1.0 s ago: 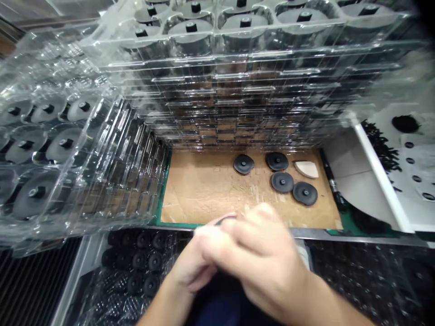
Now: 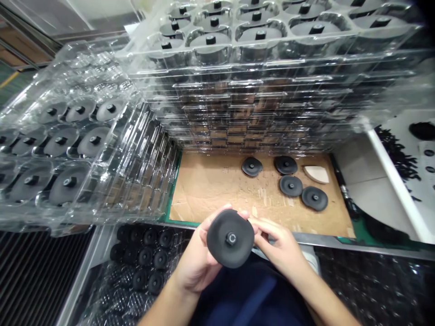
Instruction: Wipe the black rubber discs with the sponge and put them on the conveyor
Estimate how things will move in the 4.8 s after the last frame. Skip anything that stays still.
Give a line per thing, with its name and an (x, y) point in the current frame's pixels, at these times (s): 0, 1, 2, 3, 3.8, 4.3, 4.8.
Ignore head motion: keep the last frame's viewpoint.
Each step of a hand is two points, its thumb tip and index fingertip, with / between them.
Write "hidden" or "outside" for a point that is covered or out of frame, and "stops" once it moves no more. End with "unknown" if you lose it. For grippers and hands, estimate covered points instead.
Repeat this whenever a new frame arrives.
black rubber disc: (230, 239) (229, 222) (229, 250) hidden (212, 221) (234, 223) (239, 246)
white wedge sponge: hidden (235, 246) hidden hidden (217, 246) (246, 205) hidden
left hand: (219, 259)/(227, 210) (238, 228)/(233, 202) (231, 242)/(247, 232) (201, 232)/(216, 212) (220, 230)/(214, 201) (231, 234)/(231, 201) (237, 235)/(253, 225)
right hand: (247, 230)/(238, 226) (235, 239)/(217, 232) (240, 206)/(227, 208) (192, 234)/(174, 238) (213, 237)/(198, 235) (261, 220)/(242, 216) (244, 209)/(227, 210)

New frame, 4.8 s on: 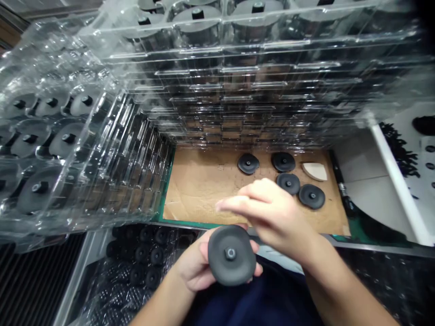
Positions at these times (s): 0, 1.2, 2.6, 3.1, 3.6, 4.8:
black rubber disc: (231, 255) (223, 266) (224, 240) (222, 227) (224, 218) (234, 253)
white wedge sponge: hidden hidden (236, 230) (234, 223) (242, 203) hidden
left hand: (228, 245)/(247, 230) (214, 282)/(235, 232) (219, 253)/(225, 213) (213, 240)/(220, 206) (215, 225)/(222, 200) (240, 253)/(252, 242)
right hand: (236, 215)/(219, 215) (242, 237)/(242, 248) (252, 241)/(224, 238) (247, 219)/(232, 217) (247, 212)/(235, 196) (238, 215)/(223, 220)

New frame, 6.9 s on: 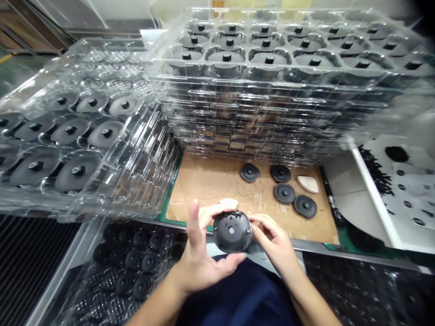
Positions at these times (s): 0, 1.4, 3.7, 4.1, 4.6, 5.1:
black rubber disc: (232, 232) (295, 303) hidden hidden hidden hidden
black rubber disc: hidden hidden outside (252, 215) (243, 220) (234, 222)
left hand: (240, 254)/(194, 199) (300, 311)/(278, 239) unknown
right hand: (252, 224)/(245, 220) outside/(308, 299) outside (253, 248)/(249, 190) (241, 240)/(260, 198) (233, 240)/(240, 205)

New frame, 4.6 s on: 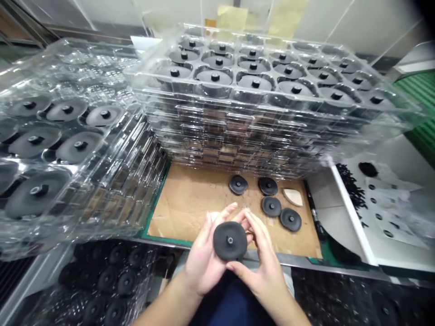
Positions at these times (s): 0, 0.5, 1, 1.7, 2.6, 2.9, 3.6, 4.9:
black rubber disc: (230, 241) (220, 243) (209, 253) (178, 220) (201, 229) (217, 232) (235, 237) (201, 219)
white wedge sponge: (214, 217) (214, 217) (214, 217) (210, 222) (200, 241) (207, 244) (253, 241) (237, 219)
left hand: (210, 212)/(235, 206) (204, 214)/(225, 206) (201, 221)/(222, 233) (166, 215)/(178, 205) (206, 234)/(207, 213) (222, 247)/(221, 219) (246, 248)/(234, 214) (199, 228)/(199, 204)
right hand: (228, 261)/(247, 216) (218, 263)/(227, 223) (202, 279)/(205, 228) (212, 225)/(210, 213) (207, 234)/(196, 226) (220, 246)/(205, 234) (262, 248)/(248, 235) (235, 218)/(230, 212)

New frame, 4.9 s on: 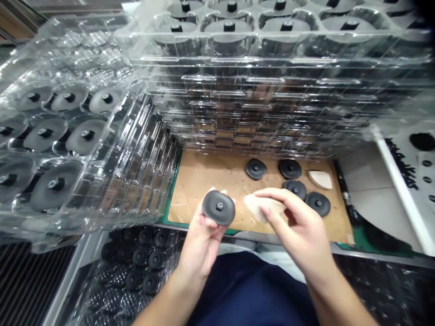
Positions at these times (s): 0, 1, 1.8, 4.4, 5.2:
black rubber disc: (219, 207) (239, 222) (233, 227) (244, 225) (236, 229)
white wedge sponge: (260, 206) (242, 230) (236, 248) (244, 239) (239, 253)
left hand: (219, 218)/(216, 191) (240, 234)/(235, 200) (246, 244)/(236, 211) (251, 260)/(245, 211) (244, 246)/(233, 206)
right hand: (257, 205)/(250, 199) (248, 235)/(234, 233) (241, 242)/(225, 236) (268, 241)/(235, 239) (241, 255)/(222, 242)

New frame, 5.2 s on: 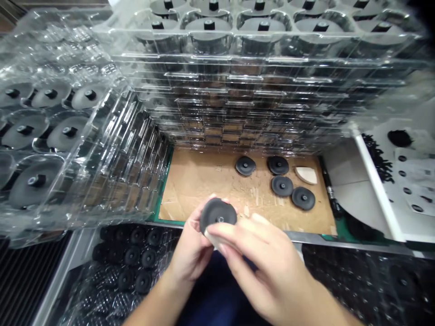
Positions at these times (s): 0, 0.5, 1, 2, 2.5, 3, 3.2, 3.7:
black rubber disc: (218, 220) (223, 223) (229, 245) (228, 223) (222, 216) (218, 222) (222, 216) (256, 229)
white wedge sponge: (215, 240) (242, 222) (229, 226) (200, 235) (238, 191) (217, 205) (226, 230) hidden
left hand: (225, 235)/(217, 199) (218, 246)/(219, 202) (228, 226)/(238, 214) (220, 220)/(232, 224) (213, 227)/(222, 201) (217, 216)/(222, 196) (228, 221)/(226, 197) (261, 245)/(255, 201)
right hand: (220, 242)/(202, 231) (253, 225)/(237, 217) (237, 228)/(211, 235) (231, 230)/(210, 232) (241, 194)/(226, 192) (240, 214)/(224, 201) (226, 226)/(211, 221) (286, 219)/(264, 208)

